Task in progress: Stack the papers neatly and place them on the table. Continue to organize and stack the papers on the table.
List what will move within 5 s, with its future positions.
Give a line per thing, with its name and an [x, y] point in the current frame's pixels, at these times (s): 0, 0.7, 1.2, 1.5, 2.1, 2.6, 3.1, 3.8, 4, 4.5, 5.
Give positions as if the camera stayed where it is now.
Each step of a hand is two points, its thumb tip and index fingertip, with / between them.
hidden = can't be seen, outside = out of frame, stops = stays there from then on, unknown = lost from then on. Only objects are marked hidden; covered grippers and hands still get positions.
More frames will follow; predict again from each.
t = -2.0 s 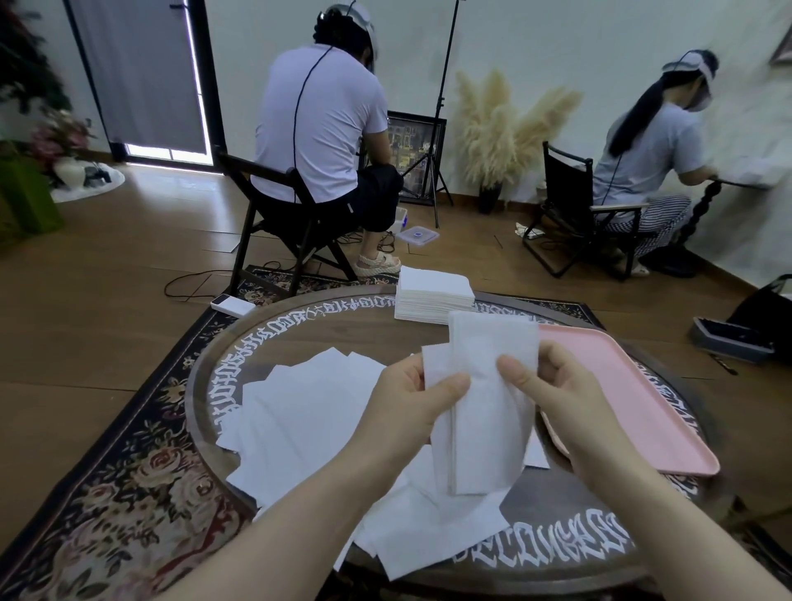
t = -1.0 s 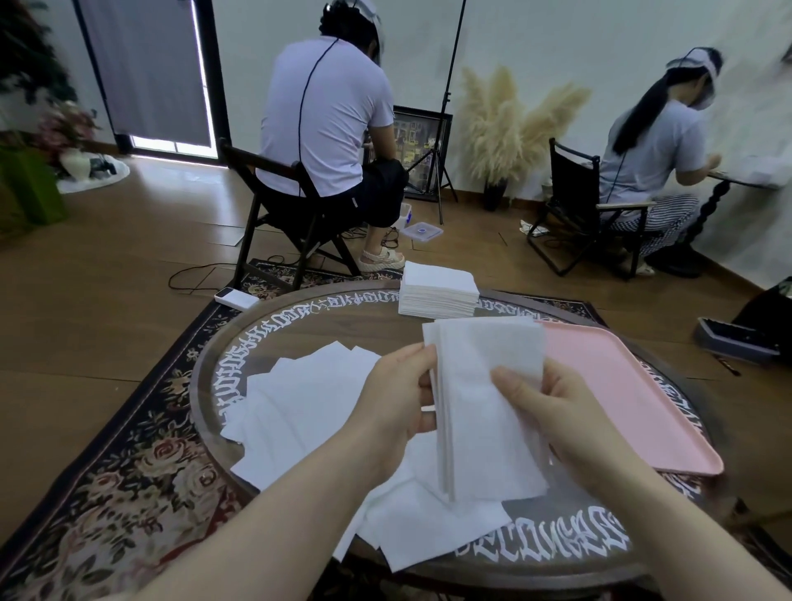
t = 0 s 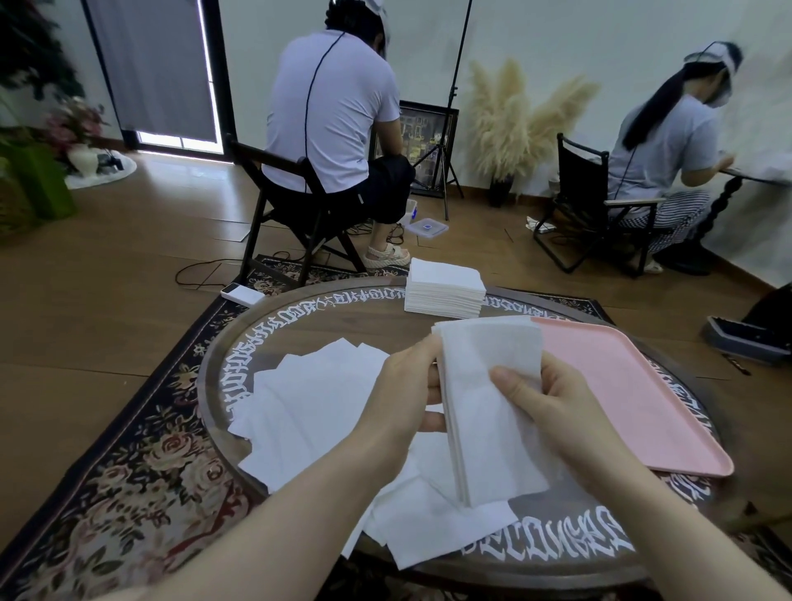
small stack of white paper napkins: [497, 409] [430, 358] [397, 389] [428, 338] [444, 276] stops
left hand: [449, 337]/[481, 355] [383, 341]/[388, 337] [349, 391]/[336, 396] [387, 331]/[380, 342] [412, 273]/[412, 269] [414, 265]/[412, 259] [348, 395]/[349, 373] [369, 502]/[350, 398] [368, 504]/[352, 400] [364, 492]/[355, 395] [348, 496]/[340, 393]
right hand: [493, 369]/[486, 360] [456, 394]/[470, 390] [423, 425]/[433, 408] [458, 344]/[458, 345] [473, 278]/[478, 275] [483, 282]/[484, 277] [499, 393]/[500, 383] [505, 450]/[511, 484] [483, 436]/[481, 431] [468, 433]/[490, 462] [399, 390]/[411, 402]

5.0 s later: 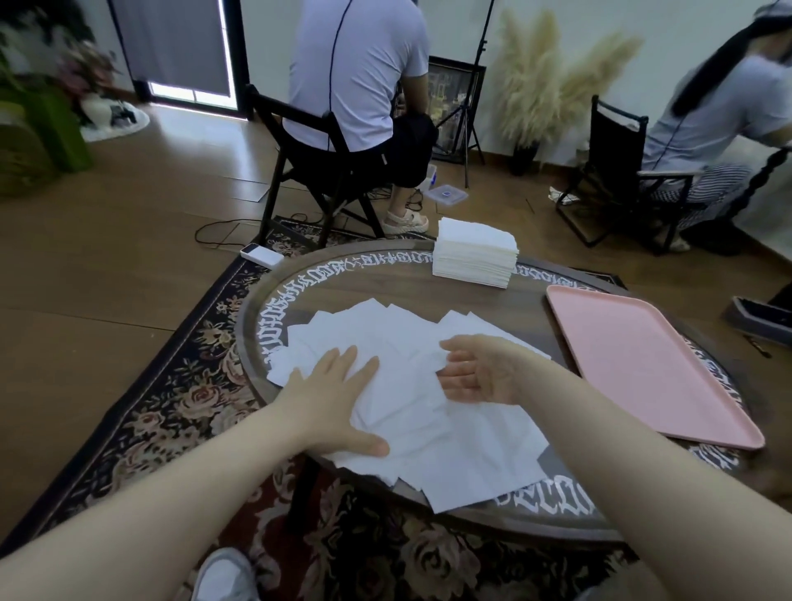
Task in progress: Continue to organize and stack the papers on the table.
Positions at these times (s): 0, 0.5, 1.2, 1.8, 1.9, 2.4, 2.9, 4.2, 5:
bunch of white paper napkins: [406, 369] [382, 337] [395, 361] [402, 364] [394, 360] [479, 311] [490, 354] [496, 335] [501, 369]
left hand: [387, 447]/[377, 351] [383, 453]/[383, 351] [384, 442]/[360, 348] [389, 441]/[356, 342] [392, 437]/[348, 340] [394, 279]/[390, 306] [445, 311]/[449, 326] [455, 292]/[471, 299] [439, 297]/[462, 316]
right hand: [436, 351]/[446, 363] [375, 348]/[387, 338] [425, 323]/[446, 289] [386, 359]/[396, 358] [382, 366]/[388, 357] [487, 314]/[479, 307] [519, 318]/[505, 319] [554, 303]/[547, 299] [528, 321]/[520, 320]

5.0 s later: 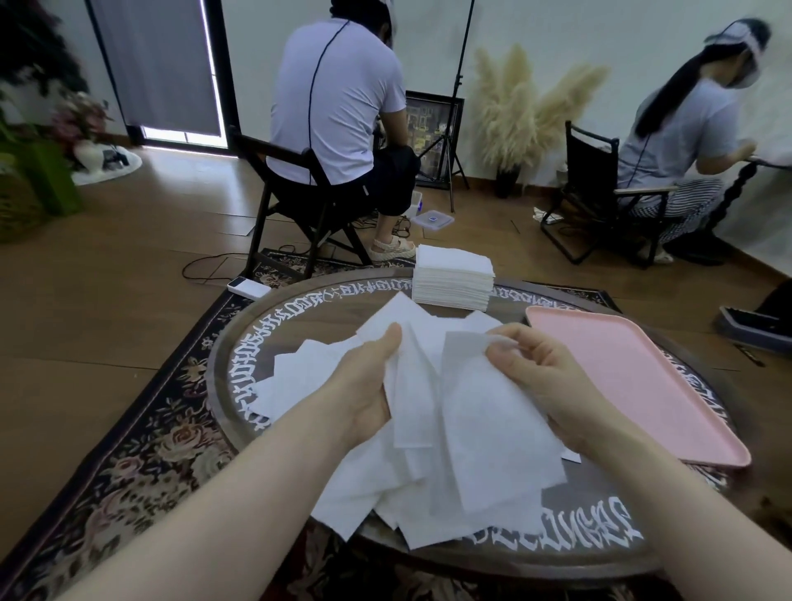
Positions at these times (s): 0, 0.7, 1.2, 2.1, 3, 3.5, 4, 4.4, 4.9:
bunch of white paper napkins: [464, 399] [418, 365] [528, 312] [454, 348] [440, 350] [469, 374] [463, 378] [463, 367] [474, 372]
left hand: [404, 327]/[428, 345] [360, 305]/[358, 307] [328, 317]/[326, 316] [408, 342]/[413, 342] [420, 344]/[416, 324] [429, 338]/[432, 329] [443, 341]/[445, 336] [414, 323]/[436, 333] [438, 343]/[456, 352]
right hand: [489, 349]/[481, 347] [464, 404]/[458, 395] [551, 323]/[532, 304] [511, 337]/[491, 315] [497, 379]/[484, 371] [495, 367]/[476, 351] [494, 362]/[465, 346] [504, 349]/[499, 329] [491, 343]/[476, 325]

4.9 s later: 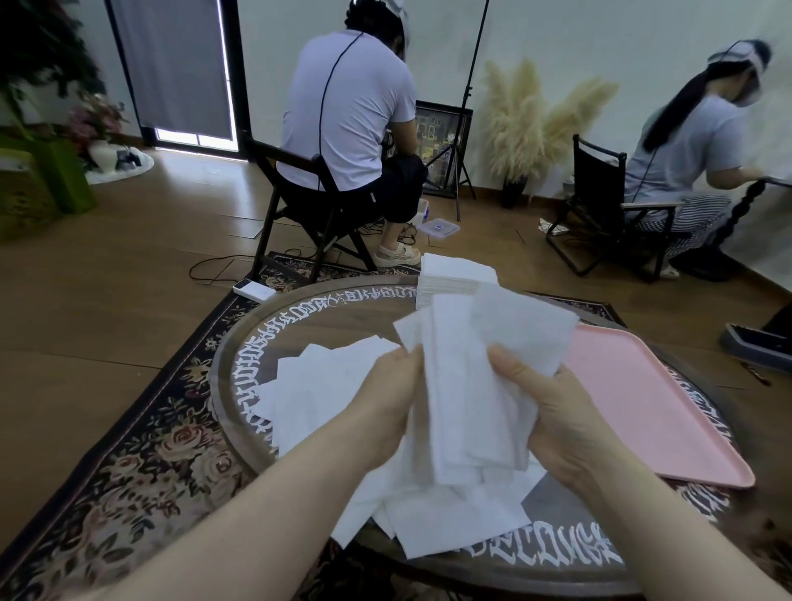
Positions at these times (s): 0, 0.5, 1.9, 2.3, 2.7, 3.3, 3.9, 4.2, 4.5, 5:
left hand: [441, 352]/[458, 361] [431, 345]/[447, 351] [450, 350]/[470, 349] [441, 347]/[461, 343] [435, 349]/[454, 347] [447, 350]/[455, 355] [449, 348]/[459, 347] [453, 361]/[460, 348] [436, 342]/[448, 350] [431, 338]/[465, 350]
right hand: [493, 353]/[480, 335] [507, 359]/[492, 356] [492, 353]/[498, 348] [494, 360]/[495, 351] [480, 373]/[479, 353] [505, 379]/[485, 357] [500, 376]/[488, 360] [501, 368]/[490, 369] [513, 355]/[504, 363] [497, 362]/[484, 355]

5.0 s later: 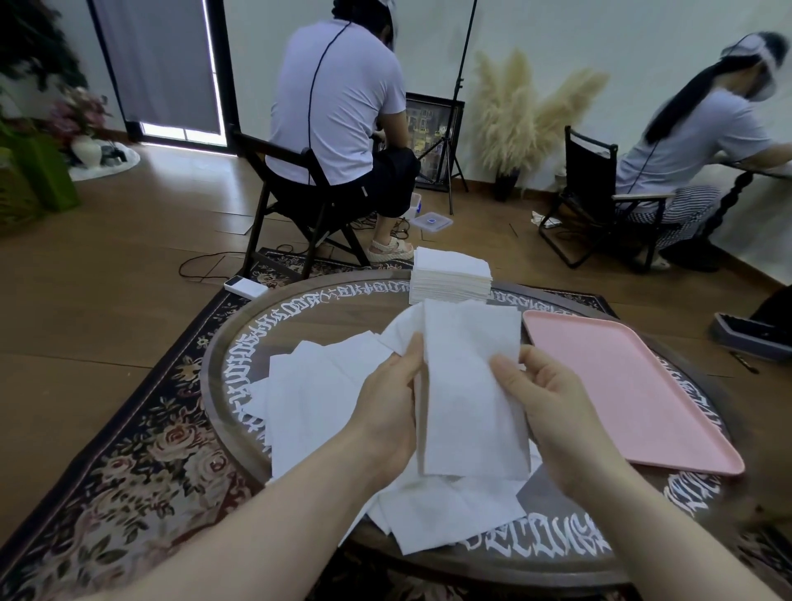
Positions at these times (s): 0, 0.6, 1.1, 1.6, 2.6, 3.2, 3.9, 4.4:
left hand: [424, 333]/[458, 345] [422, 336]/[460, 346] [438, 331]/[472, 344] [437, 339]/[459, 341] [408, 326]/[436, 341] [413, 333]/[449, 345] [437, 335]/[460, 337] [427, 334]/[451, 340]
right hand: [491, 356]/[477, 350] [479, 366]/[472, 349] [475, 364]/[467, 347] [487, 354]/[506, 337] [505, 361]/[489, 340] [482, 359]/[474, 341] [483, 355]/[497, 333] [480, 360]/[487, 352]

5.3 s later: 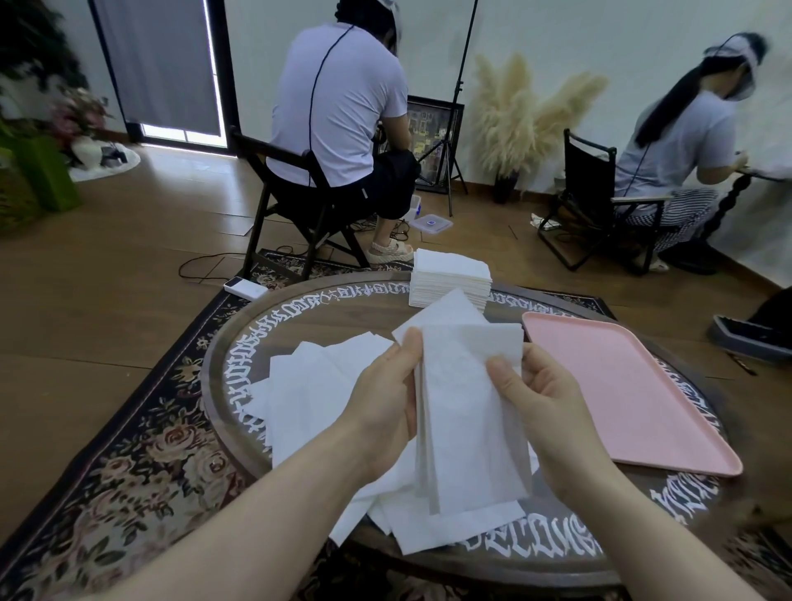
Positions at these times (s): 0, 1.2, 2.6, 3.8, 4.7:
bunch of white paper napkins: [471, 410] [457, 408] [462, 411] [438, 404] [454, 328]
left hand: [418, 327]/[457, 334] [406, 323]/[448, 329] [438, 327]/[466, 343] [394, 397]/[386, 400] [419, 322]/[419, 309]
right hand: [489, 358]/[479, 351] [484, 374]/[471, 352] [477, 358]/[463, 347] [463, 438]/[463, 419] [484, 332]/[488, 329]

